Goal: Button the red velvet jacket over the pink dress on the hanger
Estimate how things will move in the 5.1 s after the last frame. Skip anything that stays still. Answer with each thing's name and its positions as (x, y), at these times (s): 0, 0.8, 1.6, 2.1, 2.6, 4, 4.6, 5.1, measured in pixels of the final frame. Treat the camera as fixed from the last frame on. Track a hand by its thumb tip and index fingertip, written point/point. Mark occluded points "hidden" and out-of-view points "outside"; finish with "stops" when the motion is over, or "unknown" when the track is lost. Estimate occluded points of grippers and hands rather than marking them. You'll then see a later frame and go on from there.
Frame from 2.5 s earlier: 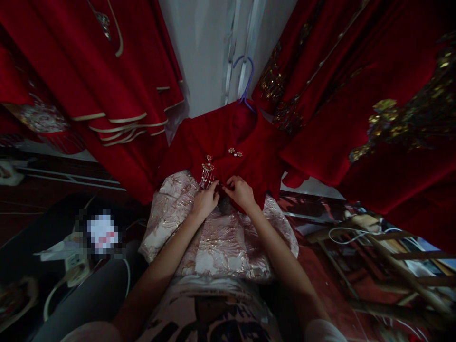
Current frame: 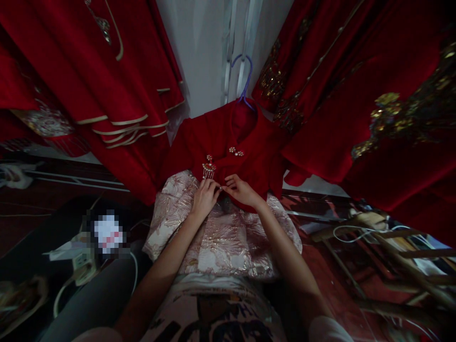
red velvet jacket: (228, 152) (230, 153) (231, 152) (232, 153) (236, 154) (237, 157) (237, 158) (237, 143)
left hand: (219, 190)/(220, 188) (213, 166)/(213, 165) (214, 166)/(215, 162) (224, 165)/(227, 165) (241, 156)/(241, 152) (236, 153)/(236, 152) (237, 150)/(238, 150) (230, 146)/(225, 148)
right hand: (224, 187)/(226, 181) (235, 194)/(235, 187) (237, 195)/(237, 187) (242, 200)/(242, 192) (258, 203)/(256, 198) (256, 183)/(250, 176) (258, 175)/(253, 169) (230, 135)/(248, 132)

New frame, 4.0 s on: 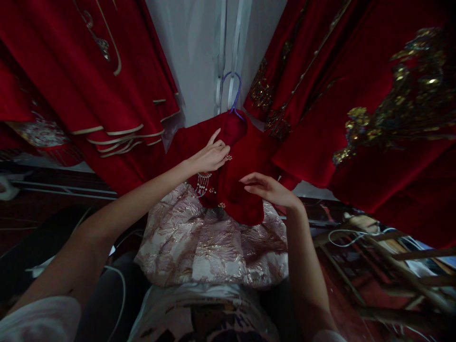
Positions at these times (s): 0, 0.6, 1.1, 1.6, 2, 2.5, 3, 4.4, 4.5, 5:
red velvet jacket: (228, 164) (228, 165) (228, 152) (225, 143) (222, 153) (183, 180) stops
pink brocade dress: (214, 242) (214, 242) (214, 242) (214, 242) (217, 226) (218, 226) (218, 230) stops
left hand: (228, 161)/(229, 160) (229, 158)/(230, 158) (223, 154)/(217, 156) unknown
right hand: (246, 189)/(241, 182) (248, 181)/(243, 176) (222, 144)/(239, 141) (260, 134)/(270, 137) (272, 137)/(277, 151) (280, 141)/(279, 141) (275, 175)/(273, 177) (283, 133)/(281, 132) (279, 131)/(276, 129) (277, 131)/(273, 131)

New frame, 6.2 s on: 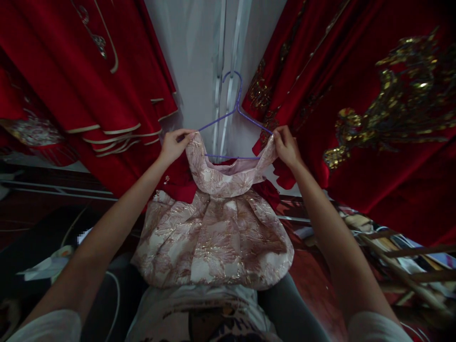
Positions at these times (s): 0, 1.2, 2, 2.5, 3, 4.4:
red velvet jacket: (182, 179) (209, 153) (212, 150) (214, 151) (227, 148) (225, 166)
left hand: (192, 135)/(194, 133) (206, 135)/(204, 125) (212, 141)/(209, 141) (205, 140)/(202, 139) (204, 139)/(203, 139) (225, 167)/(227, 162)
right hand: (276, 132)/(271, 134) (275, 136)/(272, 139) (256, 136)/(263, 152) (248, 137)/(247, 150) (286, 143)/(287, 135) (232, 162)/(235, 157)

